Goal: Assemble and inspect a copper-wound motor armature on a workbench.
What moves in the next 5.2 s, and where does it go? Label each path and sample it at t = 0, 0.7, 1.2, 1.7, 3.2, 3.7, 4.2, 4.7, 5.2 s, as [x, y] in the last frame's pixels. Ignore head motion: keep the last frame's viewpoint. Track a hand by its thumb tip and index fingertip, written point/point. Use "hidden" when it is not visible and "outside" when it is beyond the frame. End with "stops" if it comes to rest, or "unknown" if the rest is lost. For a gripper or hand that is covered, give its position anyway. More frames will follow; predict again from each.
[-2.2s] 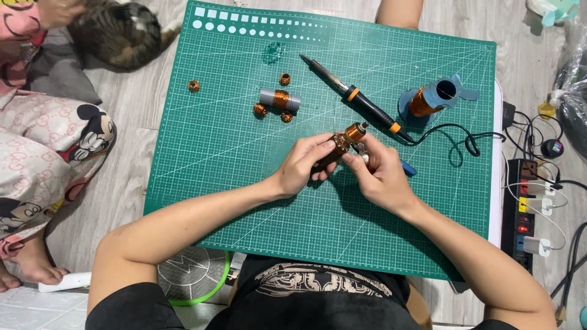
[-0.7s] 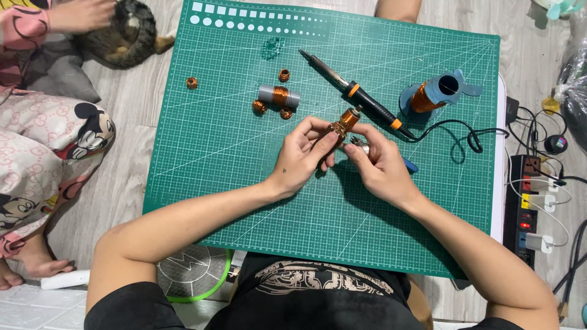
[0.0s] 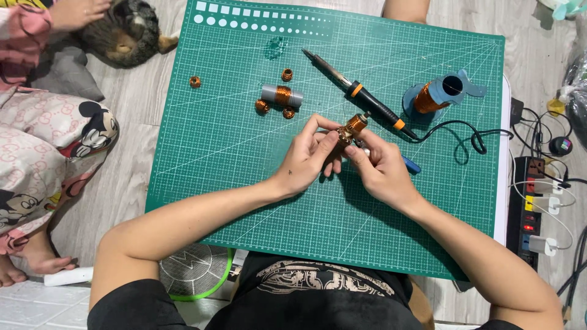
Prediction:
left hand: [333, 133]/[340, 129] [341, 137]/[341, 130] [335, 135]/[337, 125] [343, 138]/[339, 127] [335, 134]/[347, 140] [342, 138]/[347, 138] [335, 130]/[346, 138] [337, 130]/[350, 141] [338, 128]/[345, 136]
right hand: [349, 147]/[336, 127] [350, 144]/[342, 131] [349, 147]/[341, 128] [352, 142]/[345, 122] [345, 153]/[339, 124] [348, 149]/[346, 125] [349, 142]/[339, 116] [347, 148]/[340, 123] [352, 145]/[341, 123]

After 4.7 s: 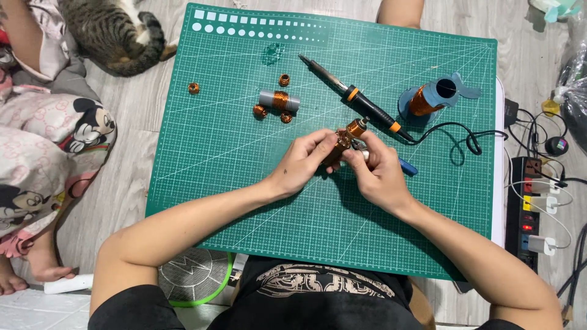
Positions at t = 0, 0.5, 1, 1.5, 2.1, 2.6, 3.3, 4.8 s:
left hand: [335, 134]/[348, 145] [336, 132]/[343, 140] [335, 133]/[345, 147] [343, 144]/[347, 144] [330, 131]/[344, 145] [343, 143]/[344, 142] [331, 131]/[343, 139] [333, 135]/[342, 129]
right hand: [345, 151]/[337, 127] [350, 148]/[339, 127] [347, 150]/[338, 125] [347, 150]/[349, 137] [348, 149]/[337, 124] [350, 147]/[347, 136] [350, 145]/[345, 128] [348, 145]/[346, 130]

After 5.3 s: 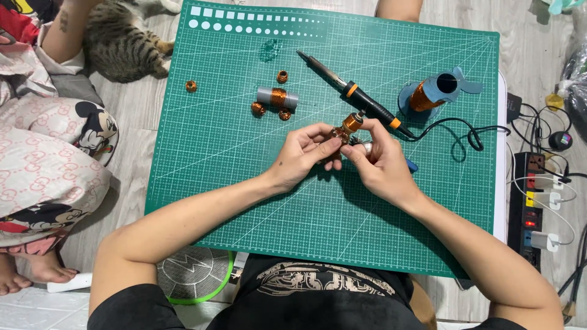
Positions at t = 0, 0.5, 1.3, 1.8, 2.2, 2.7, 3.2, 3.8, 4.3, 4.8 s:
left hand: [339, 140]/[344, 135] [336, 132]/[354, 146] [332, 129]/[342, 119] [340, 140]/[341, 126] [336, 134]/[341, 131] [327, 128]/[334, 126] [322, 126]/[334, 124] [321, 126]/[333, 126] [339, 142]/[343, 124] [332, 142]/[339, 125]
right hand: [344, 145]/[343, 121] [342, 148]/[337, 121] [345, 145]/[336, 124] [345, 148]/[341, 134] [345, 147]/[344, 137] [347, 149]/[336, 127] [346, 152]/[333, 125] [347, 151]/[332, 129] [350, 146]/[341, 131] [346, 148]/[340, 134]

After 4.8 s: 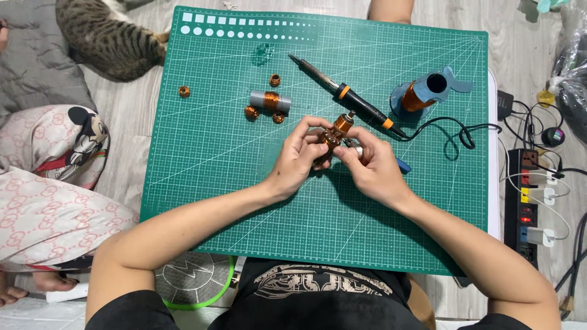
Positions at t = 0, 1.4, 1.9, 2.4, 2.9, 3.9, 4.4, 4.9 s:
copper-wound motor armature: [332, 138] [331, 138] [331, 138] [332, 136] [331, 144] [324, 149] [324, 149] [319, 157]
small white lighter: [357, 149] [357, 149] [356, 150] [358, 149] [358, 148] [351, 153] [350, 154] [345, 157]
left hand: [325, 143]/[331, 126] [327, 147]/[333, 126] [329, 147]/[333, 127] [327, 145]/[333, 125] [325, 140]/[329, 136] [326, 149]/[318, 147] [324, 148]/[316, 142] [321, 152]/[310, 152]
right hand: [339, 149]/[332, 135] [338, 149]/[333, 137] [338, 149]/[333, 138] [341, 147]/[337, 138] [342, 148]/[335, 138] [333, 153]/[326, 145] [331, 154]/[326, 147] [327, 158]/[322, 155]

